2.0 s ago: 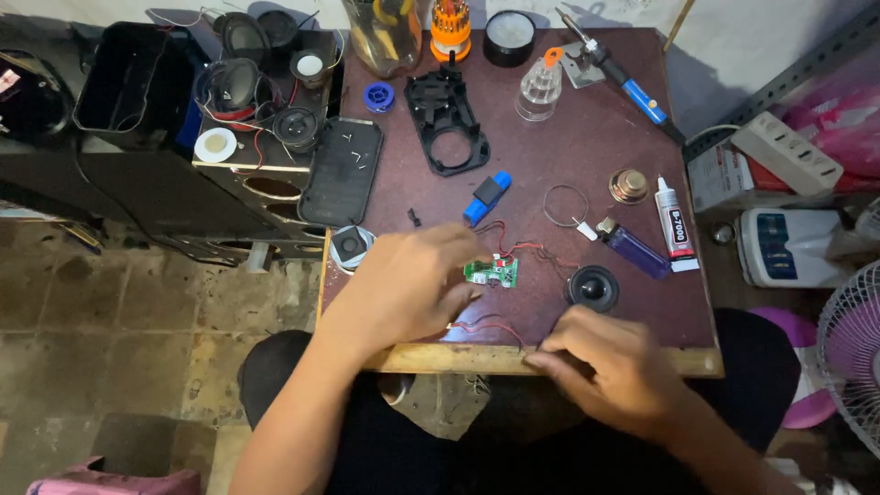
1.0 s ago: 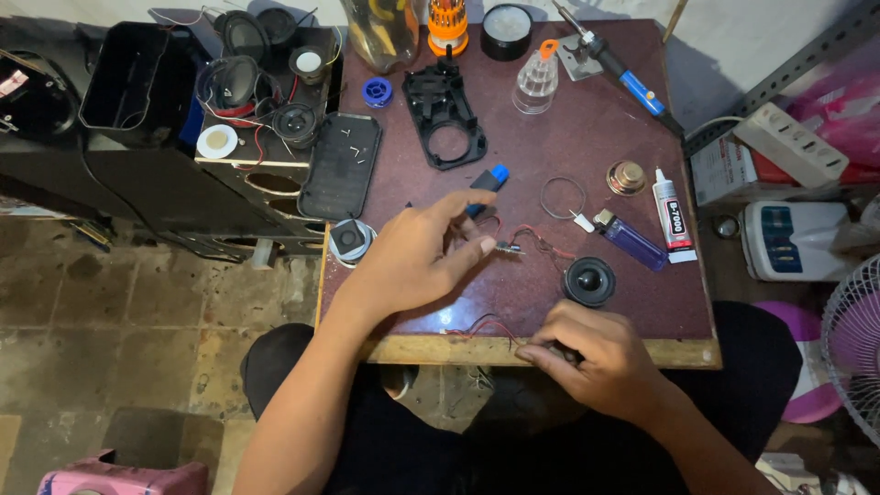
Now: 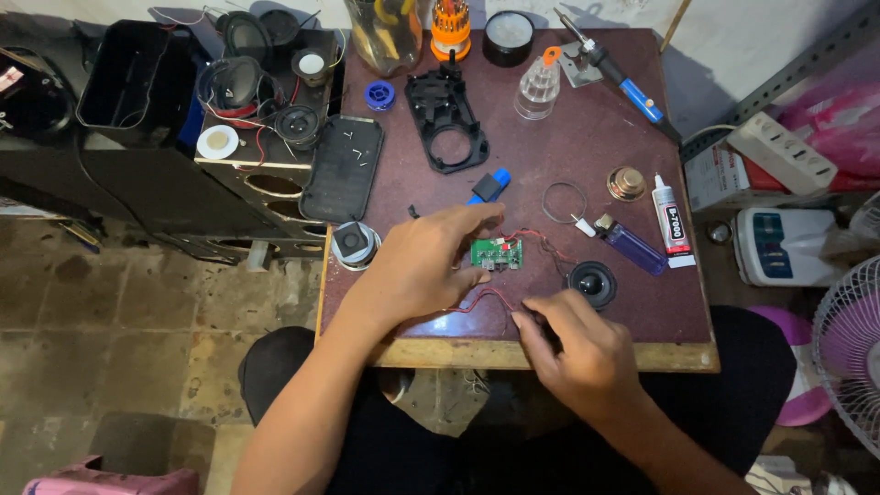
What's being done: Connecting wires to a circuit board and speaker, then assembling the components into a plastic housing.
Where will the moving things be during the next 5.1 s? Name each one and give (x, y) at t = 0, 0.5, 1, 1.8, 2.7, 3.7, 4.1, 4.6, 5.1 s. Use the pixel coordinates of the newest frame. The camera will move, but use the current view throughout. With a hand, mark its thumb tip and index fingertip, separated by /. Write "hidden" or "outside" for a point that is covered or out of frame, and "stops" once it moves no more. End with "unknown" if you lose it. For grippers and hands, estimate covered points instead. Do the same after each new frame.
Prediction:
left hand: (481, 279)/(498, 216) (490, 282)/(499, 198) (480, 279)/(498, 179) (491, 280)/(497, 178) (491, 282)/(497, 179) (487, 281)/(495, 177) (486, 281)/(496, 179) (479, 278)/(497, 180) (473, 280)/(494, 192)
right hand: (518, 316)/(529, 305) (513, 302)/(532, 259) (505, 291)/(531, 247) (507, 281)/(528, 247) (505, 281)/(528, 246) (500, 283)/(528, 247) (500, 285)/(526, 248) (500, 292)/(527, 252) (504, 297)/(530, 258)

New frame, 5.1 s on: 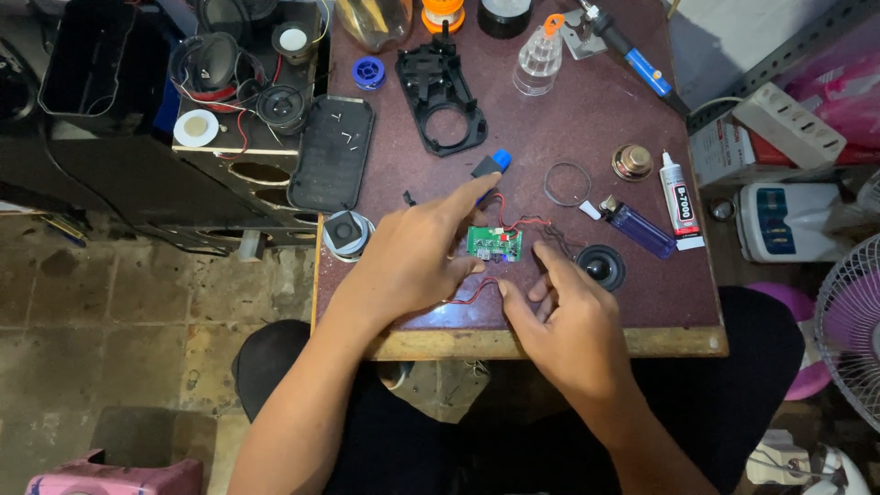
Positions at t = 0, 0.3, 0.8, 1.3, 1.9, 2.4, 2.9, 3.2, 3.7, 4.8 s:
left hand: (474, 269)/(495, 176) (473, 269)/(497, 181) (472, 271)/(500, 183) (486, 270)/(502, 200) (470, 211)/(480, 186) (468, 202)/(479, 184) (474, 205)/(482, 191) stops
right hand: (506, 286)/(533, 245) (514, 296)/(539, 257) (518, 301)/(538, 263) (519, 300)/(536, 265) (497, 340)/(491, 316) (603, 239)/(597, 223) (636, 209)/(628, 201) stops

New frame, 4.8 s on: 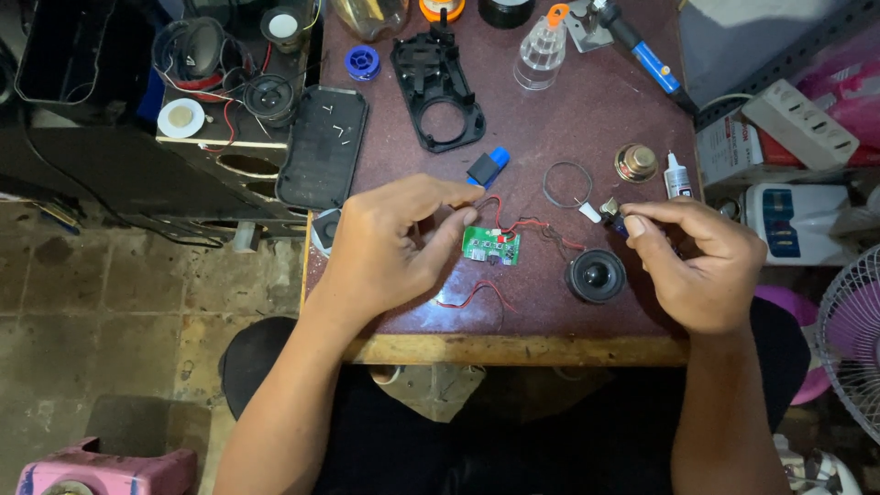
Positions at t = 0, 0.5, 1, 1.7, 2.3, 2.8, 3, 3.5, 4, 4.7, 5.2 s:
loose red and black wire: (481, 285) (481, 285) (481, 285) (481, 285) (481, 285) (481, 285) (481, 285) (490, 290) (535, 251) (521, 221) (517, 193)
left hand: (471, 213)/(480, 198) (475, 217)/(483, 204) (476, 219)/(484, 204) (479, 222)/(488, 207) (470, 240)/(494, 215) (487, 255)/(497, 228) (494, 314)/(454, 290) (456, 311)/(453, 303) (508, 285)/(462, 279) (504, 259)/(469, 276) (481, 222)/(486, 203)
right hand: (633, 213)/(628, 206) (633, 215)/(626, 207) (633, 214)/(628, 207) (631, 216)/(624, 208) (632, 214)/(625, 207) (632, 215)/(626, 208) (632, 215)/(625, 208) (633, 215)/(626, 208) (631, 213)/(627, 204) (555, 240)/(550, 224) (581, 173)/(570, 182)

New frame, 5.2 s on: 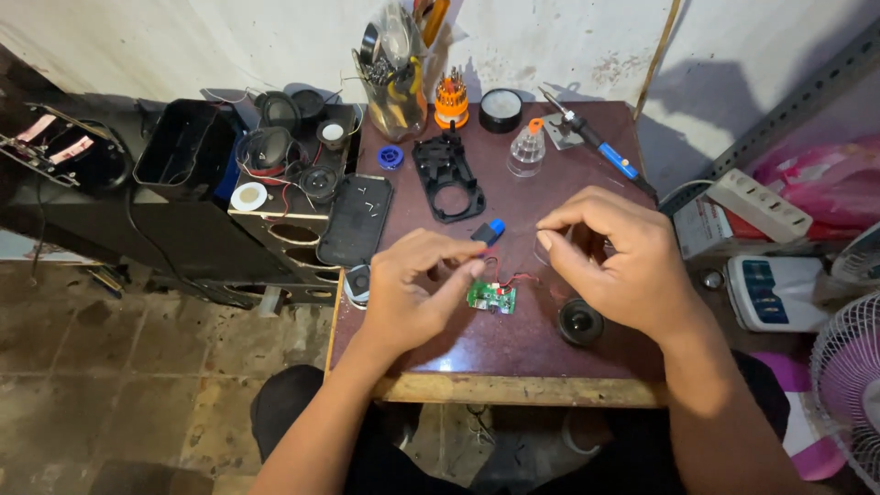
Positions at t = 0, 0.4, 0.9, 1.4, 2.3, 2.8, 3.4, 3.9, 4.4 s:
loose red and black wire: (506, 245) (481, 234) (488, 245) (506, 253) (517, 258) (505, 274) (519, 272) (517, 268) (520, 265)
left hand: (481, 266)/(484, 251) (454, 246)/(445, 227) (461, 256)/(450, 219) (471, 272)/(468, 229) (483, 268)/(479, 238) (490, 280)/(490, 252) (492, 283)/(502, 264) (470, 281)/(491, 267) (478, 287)/(497, 274)
right hand: (548, 228)/(540, 234) (548, 247)/(545, 254) (561, 238)/(553, 240) (569, 224)/(562, 225) (569, 267)/(543, 224) (517, 278)/(506, 264) (541, 264)/(537, 262) (557, 261)/(554, 261) (556, 251)/(558, 253)

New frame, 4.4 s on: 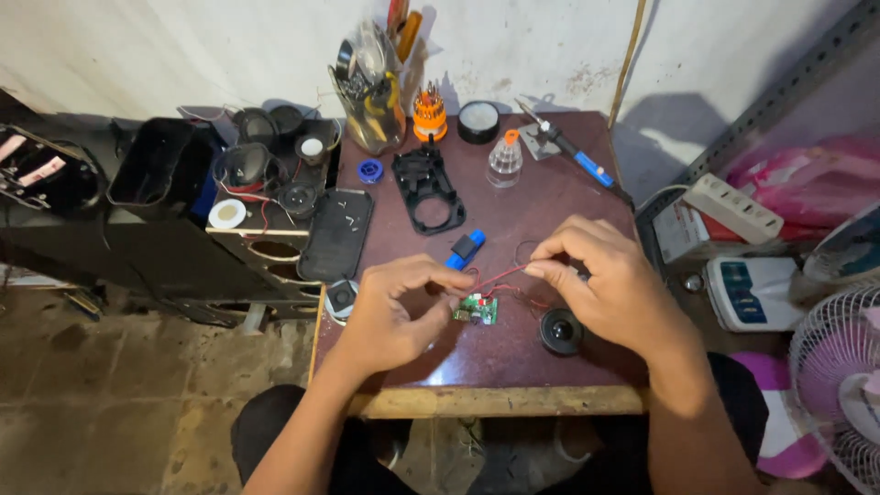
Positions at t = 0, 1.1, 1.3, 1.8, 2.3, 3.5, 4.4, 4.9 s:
loose red and black wire: (498, 276) (489, 282) (488, 265) (483, 286) (467, 300) (438, 368) stops
left hand: (456, 300)/(473, 286) (468, 294)/(476, 312) (452, 279)/(457, 302) (457, 282)/(448, 289) (451, 296)/(441, 300) (448, 328)/(457, 290) (452, 327)/(463, 288) (460, 328)/(459, 293)
right hand: (532, 262)/(534, 263) (508, 273)/(508, 272) (529, 253)/(526, 254) (527, 261)/(514, 263) (482, 310)/(475, 312) (526, 289)/(524, 278) (553, 368)/(551, 302) (558, 343)/(558, 304)

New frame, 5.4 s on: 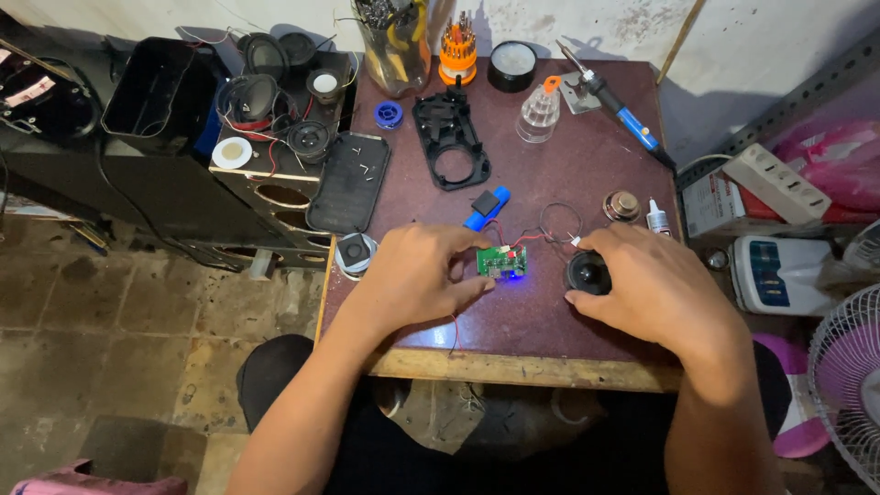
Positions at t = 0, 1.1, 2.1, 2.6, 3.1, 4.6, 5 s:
left hand: (488, 284)/(491, 246) (481, 283)/(486, 244) (485, 284)/(492, 247) (486, 285)/(492, 246) (477, 285)/(491, 244) (489, 263)/(497, 245) (495, 264)/(495, 252)
right hand: (573, 298)/(583, 246) (509, 295)/(531, 252) (515, 284)/(530, 249) (514, 286)/(527, 253) (534, 261)/(526, 244) (531, 250)/(539, 264) (525, 253)/(533, 264)

